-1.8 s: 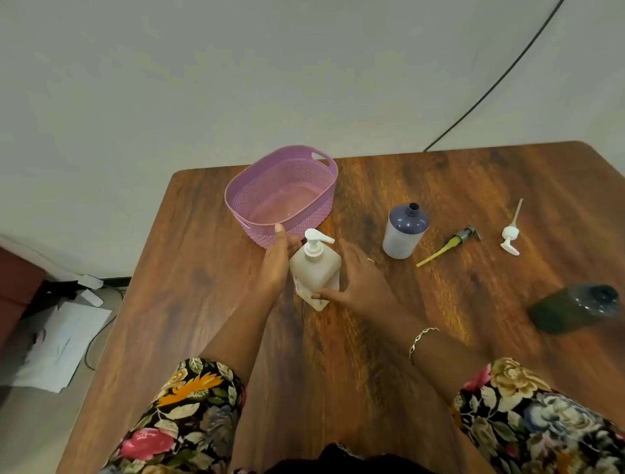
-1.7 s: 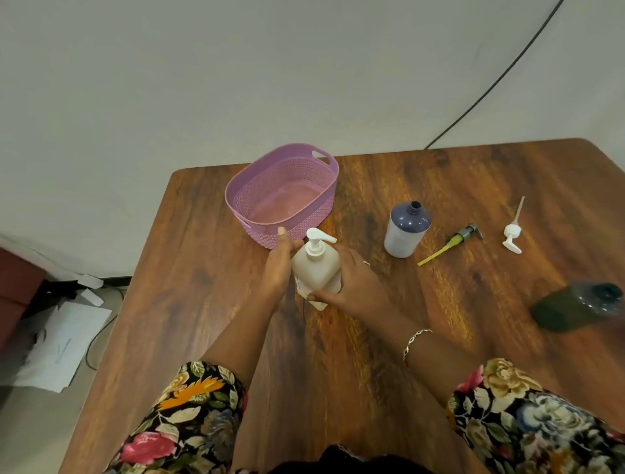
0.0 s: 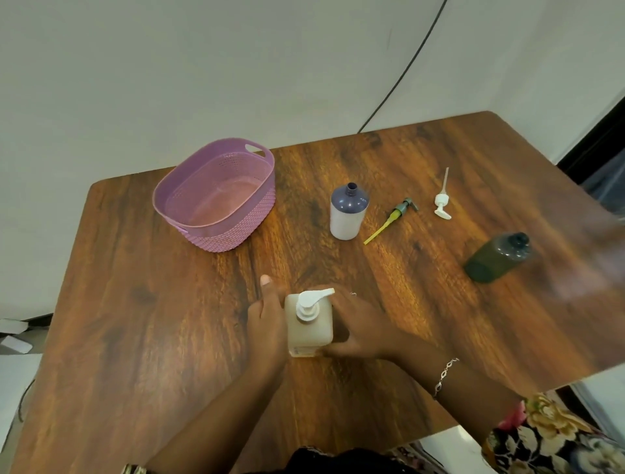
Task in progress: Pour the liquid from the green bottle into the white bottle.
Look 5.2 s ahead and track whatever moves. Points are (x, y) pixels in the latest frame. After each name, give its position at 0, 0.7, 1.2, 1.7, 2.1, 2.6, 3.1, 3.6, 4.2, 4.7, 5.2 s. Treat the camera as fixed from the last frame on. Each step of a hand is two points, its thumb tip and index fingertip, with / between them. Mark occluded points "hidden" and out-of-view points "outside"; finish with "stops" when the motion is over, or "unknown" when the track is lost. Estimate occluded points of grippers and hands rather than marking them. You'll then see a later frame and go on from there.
dark green bottle: (496, 258) (496, 258) (496, 258) (495, 252) (443, 264) (392, 309) (381, 327) (367, 300) (356, 293) (356, 290) (348, 291)

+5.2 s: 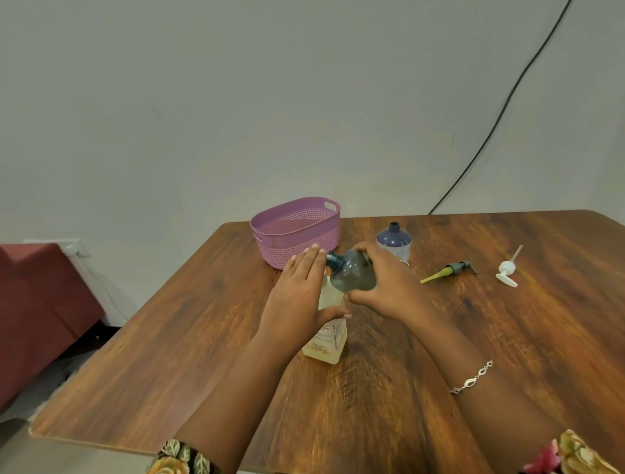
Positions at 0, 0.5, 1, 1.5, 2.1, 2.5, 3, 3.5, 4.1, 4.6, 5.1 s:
left hand: (358, 299)/(329, 232) (356, 292)/(328, 228) (360, 289)/(329, 226) (350, 284)/(323, 221) (353, 292)/(326, 224) (356, 302)/(332, 235) (353, 299)/(330, 235) (355, 298)/(327, 228) (351, 296)/(325, 229) (350, 292)/(324, 225) (349, 288)/(330, 232)

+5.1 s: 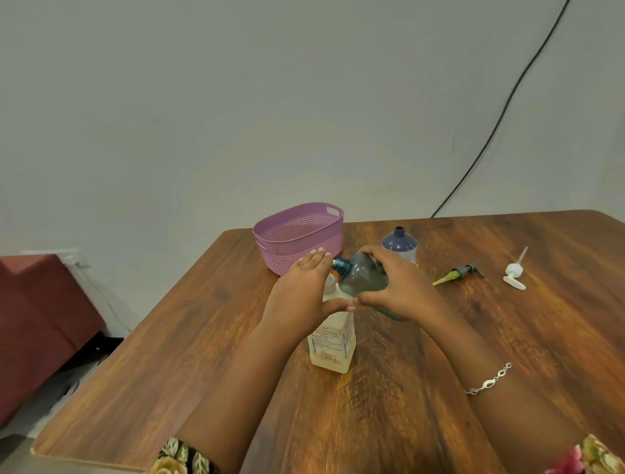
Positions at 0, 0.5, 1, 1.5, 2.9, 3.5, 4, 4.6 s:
left hand: (359, 295)/(338, 238) (358, 287)/(340, 242) (363, 296)/(332, 234) (364, 303)/(331, 231) (358, 315)/(338, 240) (362, 324)/(337, 239) (369, 328)/(336, 237) (367, 325)/(338, 238)

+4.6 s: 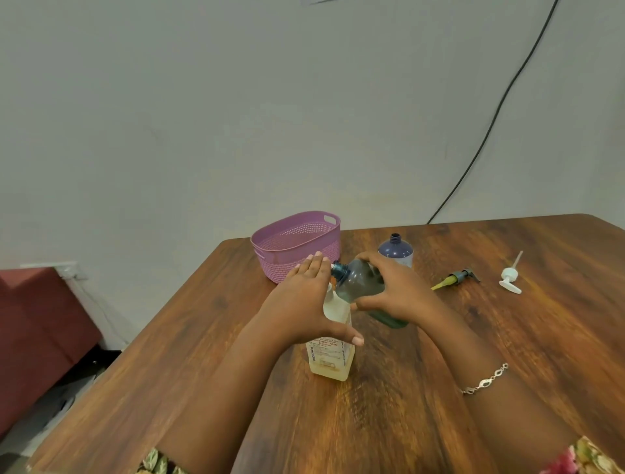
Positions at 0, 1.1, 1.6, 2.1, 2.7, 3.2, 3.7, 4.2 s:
left hand: (365, 333)/(335, 246) (356, 321)/(334, 247) (358, 328)/(335, 249) (362, 333)/(336, 251) (362, 317)/(341, 252) (360, 323)/(335, 250) (360, 308)/(341, 250) (361, 305)/(342, 248)

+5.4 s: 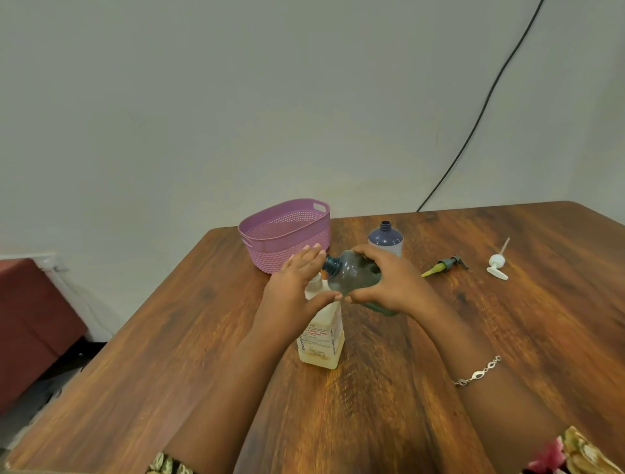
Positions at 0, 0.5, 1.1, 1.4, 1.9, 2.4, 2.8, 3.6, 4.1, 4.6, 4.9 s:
left hand: (342, 286)/(327, 239) (346, 281)/(328, 235) (348, 286)/(329, 236) (342, 287)/(328, 237) (338, 290)/(329, 240) (330, 285)/(320, 240) (346, 279)/(328, 230) (340, 283)/(326, 239) (340, 278)/(323, 244) (350, 280)/(323, 244) (353, 283)/(326, 241)
right hand: (343, 295)/(346, 246) (343, 291)/(347, 243) (343, 291)/(347, 243) (340, 294)/(346, 245) (349, 305)/(351, 255) (347, 301)/(348, 253) (348, 296)/(350, 249) (354, 304)/(350, 254) (353, 303)/(351, 254) stops

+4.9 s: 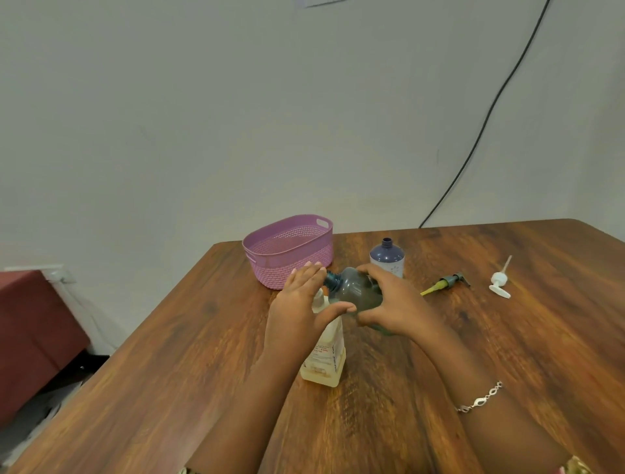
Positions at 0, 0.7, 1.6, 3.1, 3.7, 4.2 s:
left hand: (353, 300)/(326, 258) (350, 283)/(321, 267) (347, 294)/(328, 275) (348, 288)/(320, 265) (363, 313)/(317, 281) (364, 313)/(316, 283)

